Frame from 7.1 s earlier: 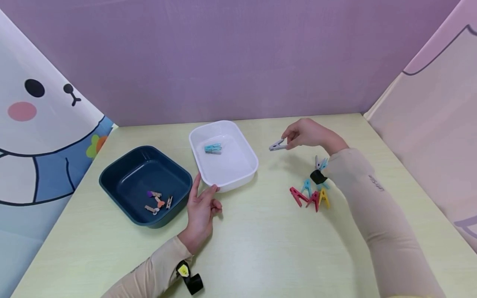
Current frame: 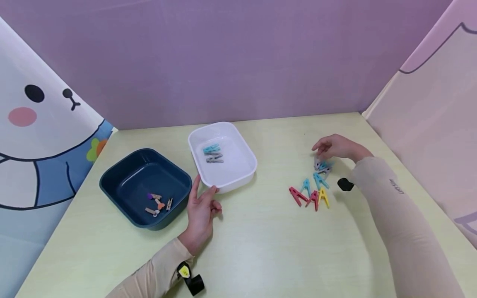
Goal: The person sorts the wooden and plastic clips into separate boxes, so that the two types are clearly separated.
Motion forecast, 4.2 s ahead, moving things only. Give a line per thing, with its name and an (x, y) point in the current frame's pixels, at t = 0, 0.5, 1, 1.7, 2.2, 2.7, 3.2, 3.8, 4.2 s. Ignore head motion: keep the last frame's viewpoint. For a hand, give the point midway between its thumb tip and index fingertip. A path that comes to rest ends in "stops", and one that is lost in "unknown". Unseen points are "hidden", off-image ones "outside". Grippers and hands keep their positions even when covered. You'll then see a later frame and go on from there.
gray plastic clothespin: (317, 163) (314, 163) (309, 160) (306, 160) (302, 155) (295, 151) (278, 144) (252, 141) (236, 144)
right hand: (314, 155) (314, 155) (310, 158) (310, 158) (308, 152) (299, 148) (282, 141) (256, 138) (239, 141)

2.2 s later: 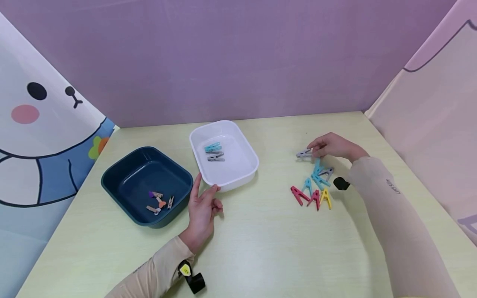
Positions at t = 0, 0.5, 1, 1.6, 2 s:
gray plastic clothespin: (304, 154) (297, 150) (280, 143) (253, 139) (237, 142)
right hand: (310, 152) (301, 147) (284, 140) (258, 137) (241, 139)

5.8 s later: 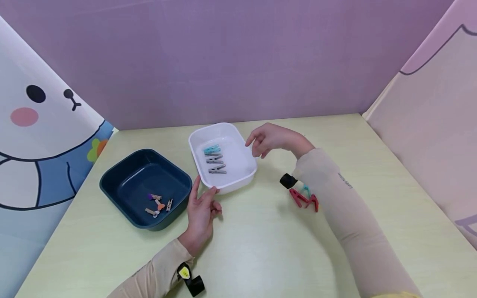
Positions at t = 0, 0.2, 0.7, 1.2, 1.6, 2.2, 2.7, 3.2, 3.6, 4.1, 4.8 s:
light blue plastic clothespin: hidden hidden (313, 169) (313, 169) (313, 169) (313, 169) (313, 171) (313, 169) (310, 165) (302, 159) (281, 151)
right hand: (249, 151) (260, 148) (284, 150) (308, 156) (316, 162) (314, 167) (315, 167) (315, 167) (314, 163) (306, 158) (285, 150)

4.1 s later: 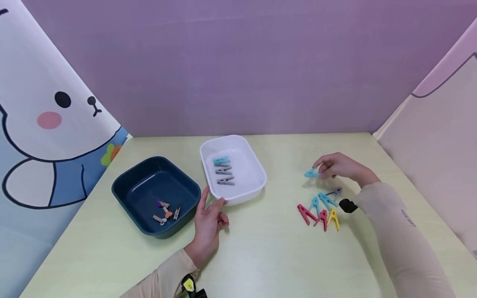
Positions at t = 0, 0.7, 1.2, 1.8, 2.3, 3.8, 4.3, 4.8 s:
light blue plastic clothespin: (312, 174) (290, 164) (267, 163) (243, 169) (230, 179) (231, 189) stops
right hand: (315, 172) (294, 163) (272, 163) (249, 170) (237, 179) (263, 171) (290, 187) (305, 209)

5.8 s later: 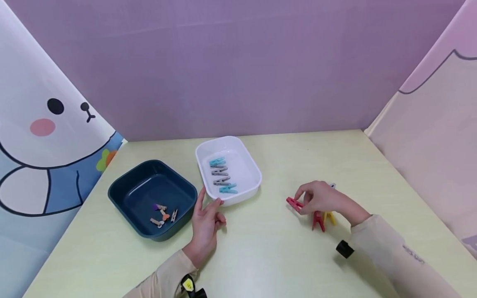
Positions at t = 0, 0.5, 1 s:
red plastic clothespin: (294, 204) (275, 173) (249, 160)
right hand: (296, 207) (276, 176) (251, 162)

